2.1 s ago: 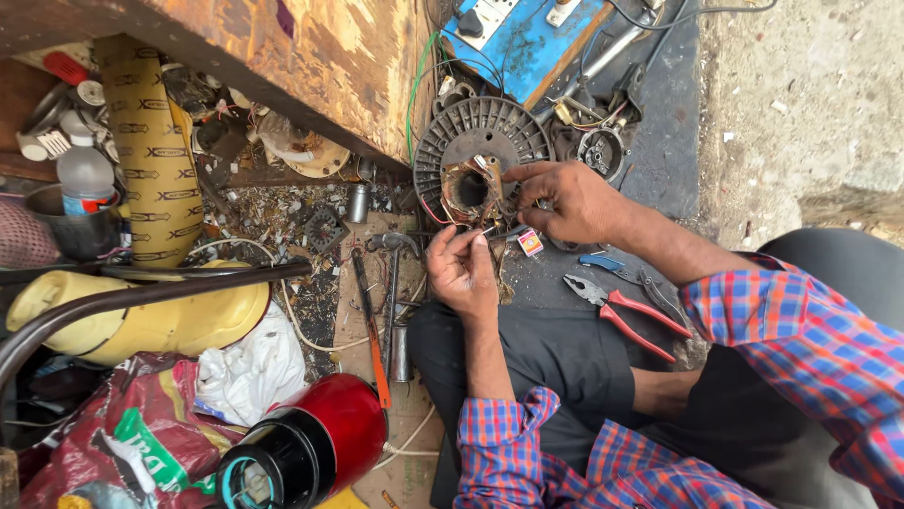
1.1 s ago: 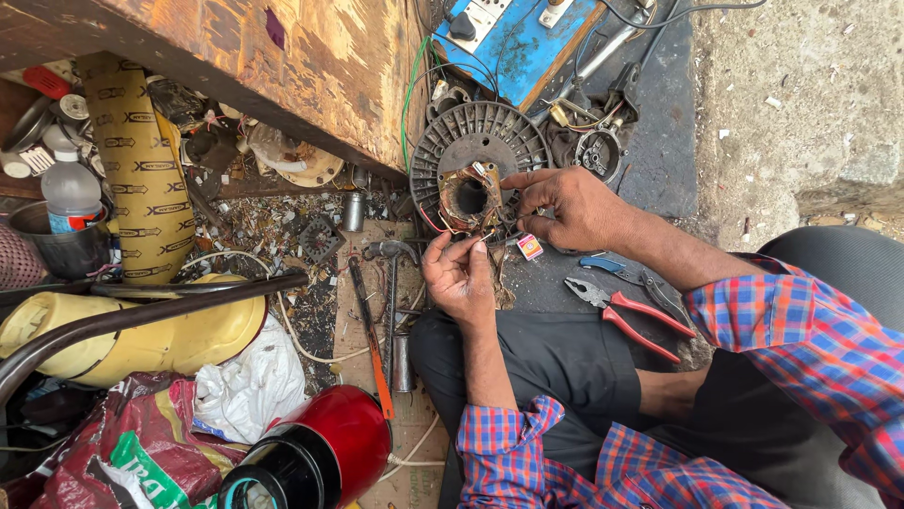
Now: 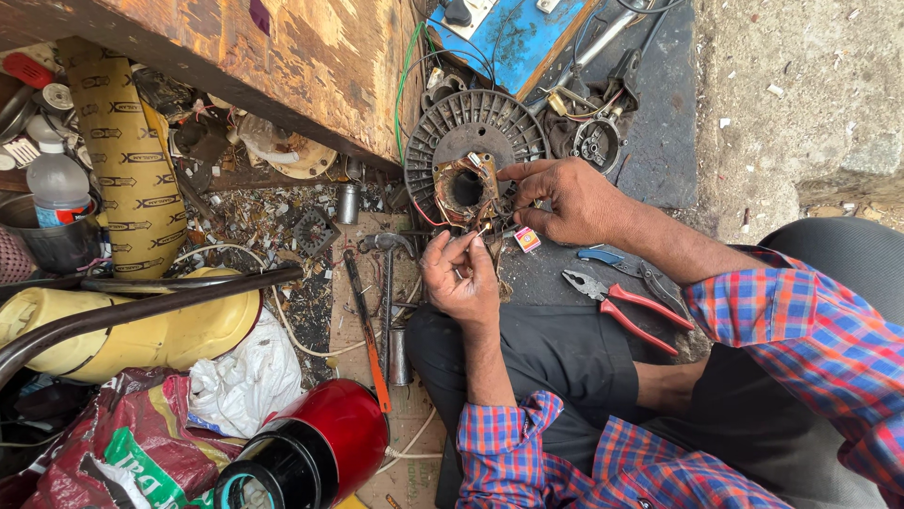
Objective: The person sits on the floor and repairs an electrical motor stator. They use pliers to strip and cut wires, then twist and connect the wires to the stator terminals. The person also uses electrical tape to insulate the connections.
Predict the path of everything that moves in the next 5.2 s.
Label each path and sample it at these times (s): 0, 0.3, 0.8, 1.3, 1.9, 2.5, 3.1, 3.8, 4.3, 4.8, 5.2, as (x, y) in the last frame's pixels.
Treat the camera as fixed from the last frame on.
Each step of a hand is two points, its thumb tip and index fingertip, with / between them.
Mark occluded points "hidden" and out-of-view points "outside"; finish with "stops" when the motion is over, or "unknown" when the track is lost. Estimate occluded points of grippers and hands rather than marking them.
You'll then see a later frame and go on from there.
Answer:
wooden matchstick: (482, 232) (484, 230) (493, 233) stops
right hand: (526, 222)/(519, 215) (525, 222)/(520, 214) (534, 224)/(526, 217) (540, 226)/(530, 221) stops

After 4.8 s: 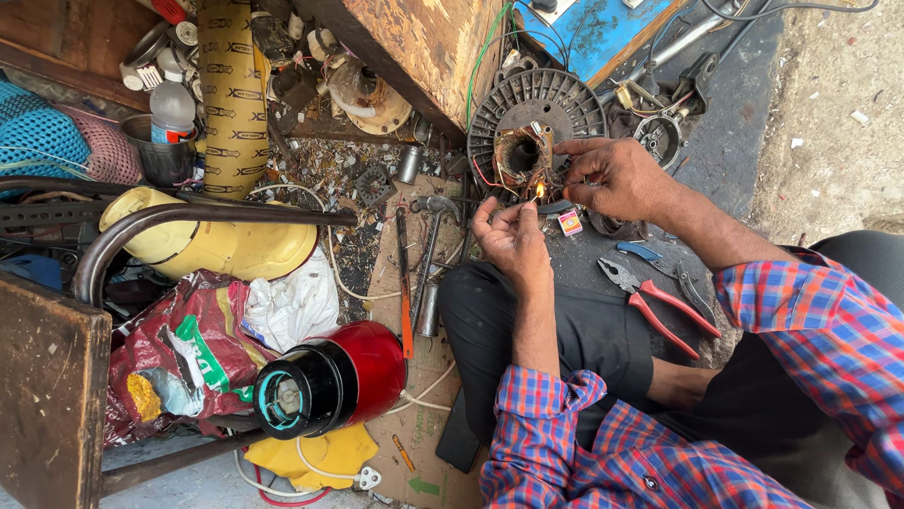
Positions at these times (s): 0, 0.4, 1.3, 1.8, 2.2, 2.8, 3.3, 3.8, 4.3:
wooden matchstick: (535, 198) (535, 200) (523, 234) (537, 195) (536, 196) (537, 195) (537, 197) hidden hidden
left hand: (527, 203)/(492, 195) (528, 206)/(492, 196) (518, 237)/(486, 227) (530, 195)/(496, 189) (531, 201)/(497, 193) (532, 201)/(500, 193) (532, 201)/(498, 193) (568, 256)/(521, 240) (726, 197)/(715, 172)
right hand: (575, 195)/(569, 189) (575, 197)/(568, 190) (574, 196)/(571, 190) (575, 195)/(569, 188) (576, 196)/(568, 189) (575, 197)/(570, 190) (573, 198)/(569, 191) (584, 204)/(570, 185) (663, 327)/(656, 307)

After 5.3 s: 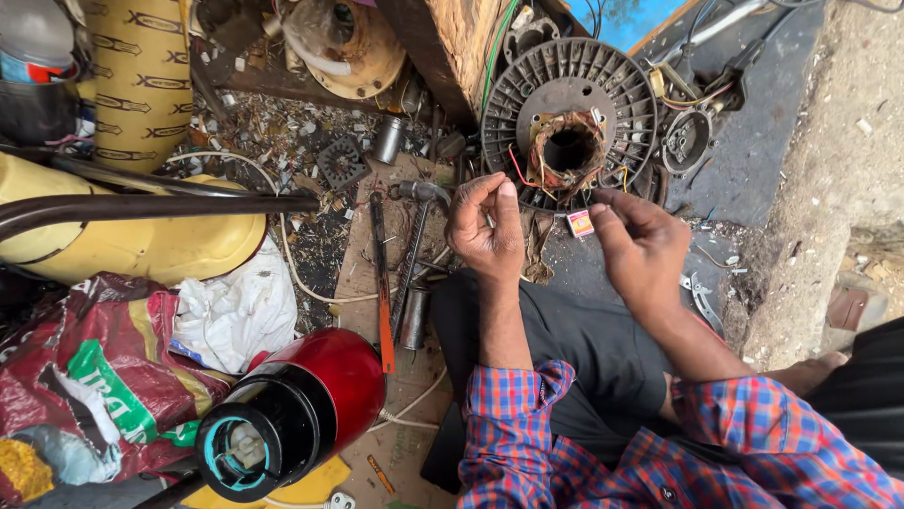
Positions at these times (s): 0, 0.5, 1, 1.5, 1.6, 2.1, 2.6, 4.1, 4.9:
copper-wound motor stator: (568, 150) (565, 149) (593, 166) (568, 156) (568, 154) (568, 154) (571, 148) (571, 159) (567, 154)
left hand: (507, 187)/(500, 180) (572, 195)/(592, 176) (601, 213)/(619, 200) (563, 200)/(566, 182) (543, 197)/(548, 176) (569, 195)/(579, 184) (596, 183)/(601, 179) (563, 199)/(562, 181) (595, 189)/(599, 185)
right hand: (601, 205)/(599, 192) (595, 195)/(601, 211) (620, 216)/(619, 231) (632, 248)/(646, 258) (630, 242)/(642, 256) (607, 191)/(617, 191) (616, 193)/(641, 175) (611, 198)/(619, 191) (621, 197)/(626, 181)

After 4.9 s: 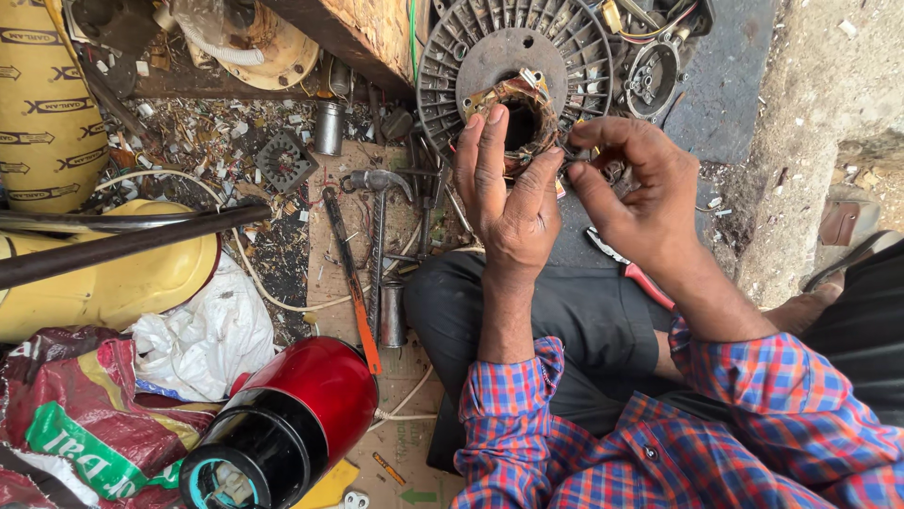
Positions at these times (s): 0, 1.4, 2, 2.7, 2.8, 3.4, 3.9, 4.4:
left hand: (551, 156)/(554, 152) (554, 161)/(556, 148) (530, 205)/(522, 194) (533, 188)/(533, 181) (536, 186)/(535, 175) (550, 166)/(553, 165) (570, 163)/(564, 161) (552, 162)/(544, 153)
right hand: (579, 163)/(582, 144) (609, 161)/(605, 142) (573, 154)/(575, 163) (579, 177)/(576, 175) (582, 172)/(583, 170) (576, 166)/(580, 164) (574, 161)/(579, 153) (577, 152)/(572, 146)

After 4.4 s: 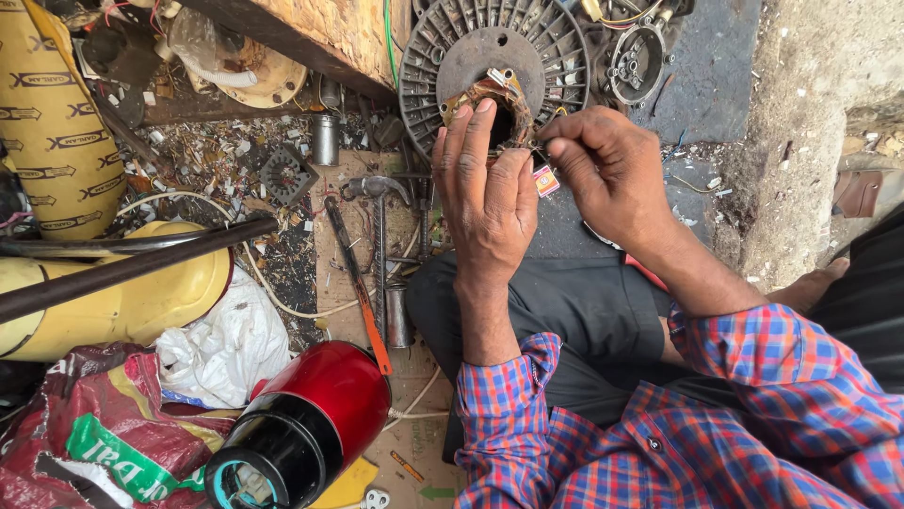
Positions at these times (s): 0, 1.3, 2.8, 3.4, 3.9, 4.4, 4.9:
right hand: (555, 142)/(549, 136) (545, 152)/(547, 141) (543, 152)/(553, 137) (543, 167)/(549, 154) (540, 156)/(548, 145) (556, 142)/(552, 156) (554, 136)/(557, 148)

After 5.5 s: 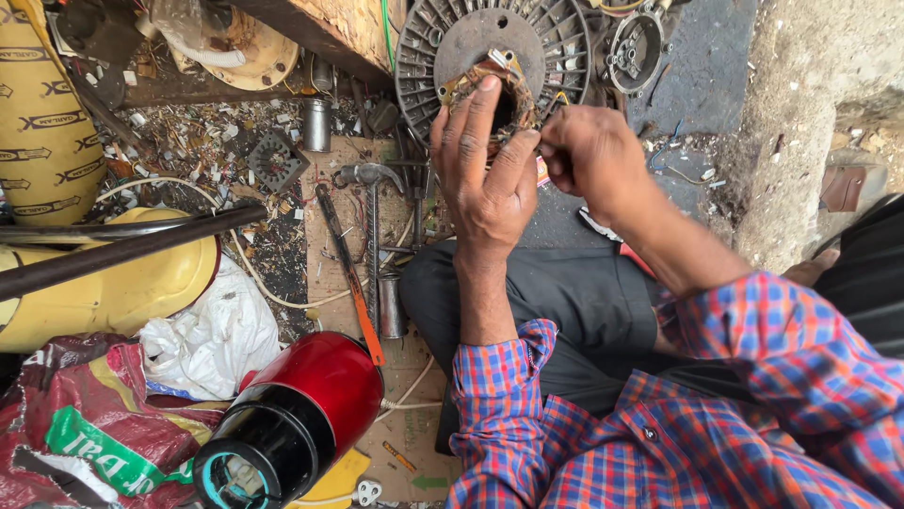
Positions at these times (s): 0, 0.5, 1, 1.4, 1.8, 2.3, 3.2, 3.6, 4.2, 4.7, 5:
copper-wound motor stator: (492, 102) (491, 104) (489, 103) (490, 104) (486, 109) (487, 113) (490, 121) stops
red-handled pliers: (631, 245) (631, 245) (631, 245) (631, 245) (631, 245) (631, 245) (631, 245) (631, 245) (639, 244) (653, 194) (651, 192)
yellow lead wire: (562, 96) (562, 96) (562, 96) (562, 96) (562, 96) (567, 109) (598, 124) (616, 140) (644, 143) (623, 147) (615, 145)
left hand: (528, 136)/(530, 128) (527, 139)/(531, 133) (529, 139)/(534, 134) (522, 140)/(532, 136) (521, 139)/(529, 137) (526, 166)/(523, 138) (618, 179)/(635, 134) (623, 173)/(640, 153) (638, 143)/(642, 128) (628, 152)/(622, 146) (623, 150)/(613, 152)
right hand: (548, 119)/(549, 136) (548, 145)/(549, 132) (555, 149)/(558, 134) (546, 132)/(547, 167) (544, 146)/(549, 138) (589, 125)/(600, 119) (633, 173)/(638, 157) (682, 165)/(688, 171) (654, 280)/(654, 265) (649, 252)/(639, 222) (641, 245)/(641, 215)

